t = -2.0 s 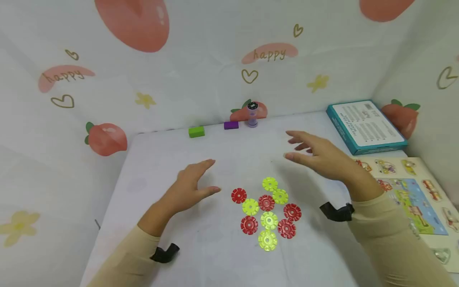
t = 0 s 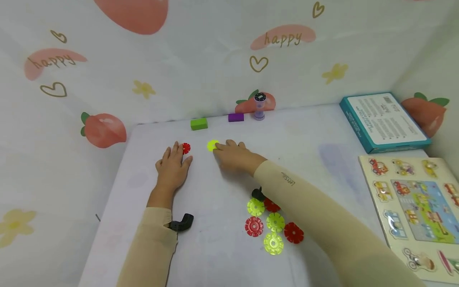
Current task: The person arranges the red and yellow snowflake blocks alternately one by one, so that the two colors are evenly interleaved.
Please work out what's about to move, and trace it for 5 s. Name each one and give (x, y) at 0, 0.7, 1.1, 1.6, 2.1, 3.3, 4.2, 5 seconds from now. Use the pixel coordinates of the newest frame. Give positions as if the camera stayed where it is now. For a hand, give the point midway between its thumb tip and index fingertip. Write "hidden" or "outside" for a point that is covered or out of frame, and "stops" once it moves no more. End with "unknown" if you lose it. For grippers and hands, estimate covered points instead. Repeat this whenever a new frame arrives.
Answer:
yellow snowflake block: (213, 146) (204, 146) stops
red snowflake block: (272, 205) (272, 205) (272, 205) (272, 205) (272, 205) (274, 202) (247, 151) (226, 143)
right hand: (215, 160) (204, 158) (201, 159) (200, 161) (198, 147) (272, 204) (249, 151) (228, 155)

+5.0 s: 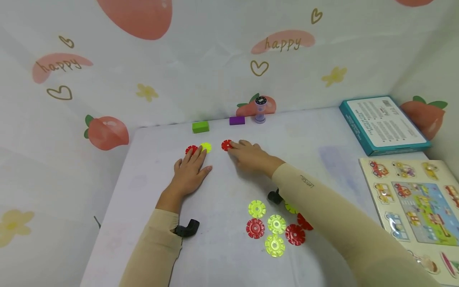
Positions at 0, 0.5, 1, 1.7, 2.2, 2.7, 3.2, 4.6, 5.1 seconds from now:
red snowflake block: (227, 145) (217, 146) stops
yellow snowflake block: (257, 209) (257, 209) (257, 209) (257, 209) (259, 209) (246, 151) (240, 143) (231, 143) (231, 142)
right hand: (229, 157) (217, 157) (212, 156) (261, 193) (256, 210) (247, 154) (239, 151) (226, 159) (222, 143)

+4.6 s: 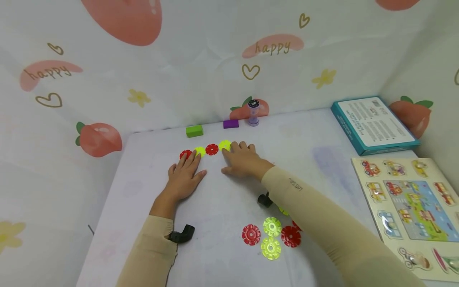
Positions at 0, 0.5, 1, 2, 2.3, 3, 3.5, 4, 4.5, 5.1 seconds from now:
red snowflake block: (301, 222) (301, 222) (301, 222) (278, 221) (250, 188) (241, 142) (237, 142) stops
right hand: (220, 162) (216, 146) (276, 166) (277, 222) (255, 192) (240, 151) (235, 156) (233, 155) stops

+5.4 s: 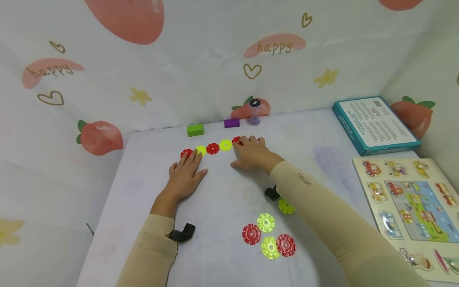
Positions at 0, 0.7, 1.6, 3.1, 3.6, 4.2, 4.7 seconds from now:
yellow snowflake block: (286, 206) (286, 206) (288, 207) (255, 140) stops
right hand: (230, 157) (228, 140) (281, 209) (253, 145) (248, 151) stops

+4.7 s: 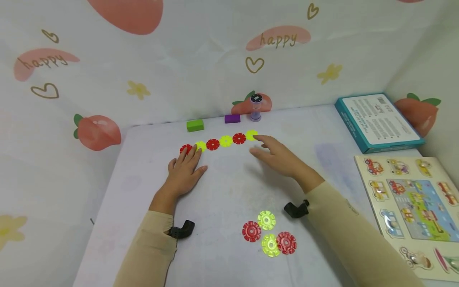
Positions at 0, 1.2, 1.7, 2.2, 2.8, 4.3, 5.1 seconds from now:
red snowflake block: (286, 242) (282, 197) (275, 142) (270, 134) (264, 131) stops
yellow snowflake block: (266, 220) (266, 220) (266, 220) (266, 220) (266, 220) (267, 220) (269, 153)
right hand: (249, 145) (280, 195) (272, 144) (269, 144) (259, 146) (262, 217) (269, 154)

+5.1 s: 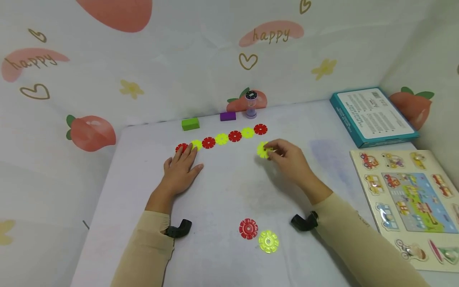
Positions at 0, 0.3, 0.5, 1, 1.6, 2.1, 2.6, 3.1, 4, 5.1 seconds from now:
yellow snowflake block: (264, 150) (277, 128) (277, 127) (273, 125) stops
red snowflake block: (248, 229) (248, 229) (248, 229) (248, 229) (248, 229) (248, 229) (253, 229) (260, 211) (290, 125) (285, 124)
right hand: (265, 151) (272, 132) (274, 132) (267, 137) (265, 133) (257, 182) (244, 233) (255, 210) (287, 132) (280, 136)

